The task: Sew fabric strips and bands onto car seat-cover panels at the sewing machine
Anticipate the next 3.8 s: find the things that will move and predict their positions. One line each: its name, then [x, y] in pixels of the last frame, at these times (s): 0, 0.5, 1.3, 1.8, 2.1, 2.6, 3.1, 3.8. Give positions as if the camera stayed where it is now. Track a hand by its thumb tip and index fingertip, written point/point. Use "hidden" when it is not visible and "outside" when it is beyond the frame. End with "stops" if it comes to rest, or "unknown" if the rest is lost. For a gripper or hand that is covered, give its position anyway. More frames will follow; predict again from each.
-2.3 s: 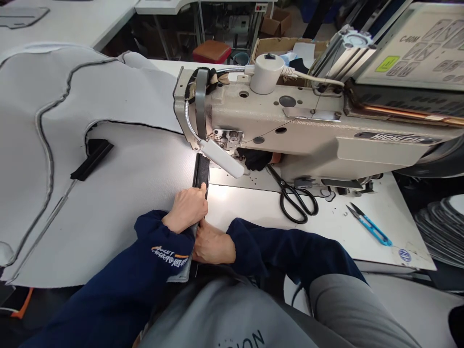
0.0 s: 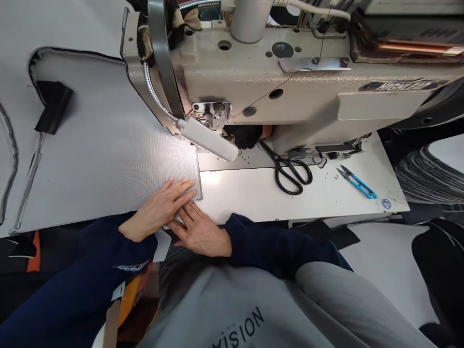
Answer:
gray seat-cover panel: [83, 130] [64, 111] [63, 95] [38, 71] [47, 87] [52, 107] [18, 221] [61, 239]
short black fabric strip: hidden hidden hidden hidden hidden [155, 68] [161, 136] [171, 246]
left hand: [174, 200]/[195, 192] [172, 187]/[192, 182] [175, 159]/[189, 154] [177, 147]/[181, 148] [178, 152]/[187, 147] [120, 155]/[134, 134] [41, 299]/[91, 255] [57, 165]/[62, 180]
right hand: [172, 245]/[165, 219] [168, 231]/[163, 203] [166, 191]/[164, 171] [165, 182]/[162, 164] [166, 179]/[162, 164] [172, 175]/[167, 170] [131, 195]/[108, 175] [125, 190]/[133, 184]

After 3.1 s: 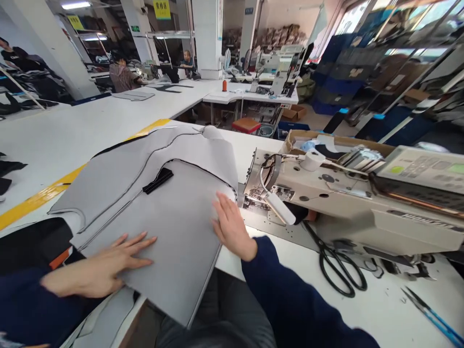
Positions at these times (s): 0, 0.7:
gray seat-cover panel: [156, 208] [161, 229]
short black fabric strip: [237, 191] [217, 279]
left hand: [115, 270]/[153, 254] [182, 187]/[175, 195]
right hand: [213, 220]/[210, 203] [208, 215]/[208, 214]

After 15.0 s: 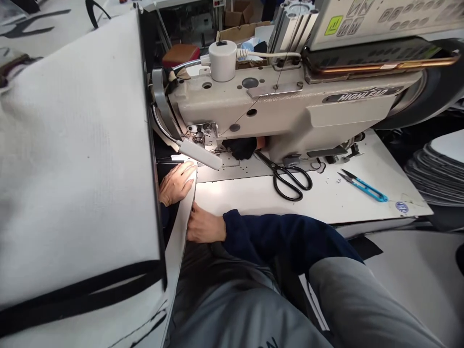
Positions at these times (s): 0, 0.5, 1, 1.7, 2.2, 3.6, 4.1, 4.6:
black and white seat cover with straps: [80, 179] [77, 181] [89, 190] [103, 190] [89, 189] [84, 186] [69, 168] [75, 180]
long white fabric band: [178, 237] [179, 241] [182, 226] [190, 209] [183, 226] [188, 232] [171, 258] [181, 261]
left hand: [192, 179]/[197, 168] [192, 179]/[196, 166] [193, 179]/[197, 166] [193, 178]/[196, 170] [193, 183]/[195, 172] [191, 169]/[191, 161] [184, 167]/[187, 164] [191, 178]/[190, 164]
right hand: [187, 230]/[191, 234] [188, 238]/[194, 241] [188, 234]/[192, 238] [188, 235]/[192, 238] [189, 236]/[195, 239] [193, 208]/[195, 209] [191, 191]/[189, 192] [190, 204]/[185, 191]

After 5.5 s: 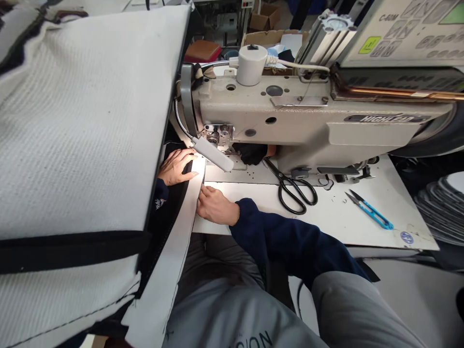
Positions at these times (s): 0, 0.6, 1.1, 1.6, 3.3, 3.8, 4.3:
black and white seat cover with straps: [83, 155] [86, 158] [97, 154] [114, 160] [113, 160] [107, 163] [113, 168]
long white fabric band: [173, 251] [185, 238] [168, 236] [179, 234] [198, 189] [193, 181] [196, 178]
left hand: [197, 173]/[197, 160] [203, 176]/[202, 159] [195, 181]/[197, 162] [197, 180]/[197, 165] [198, 229]/[197, 217] [172, 207]/[173, 191] [189, 212]/[195, 198]
right hand: [199, 202]/[201, 205] [217, 184]/[223, 169] [192, 230]/[192, 229] [196, 233]/[197, 228] [213, 202]/[212, 205] [199, 233]/[185, 226] [199, 202]/[198, 187]

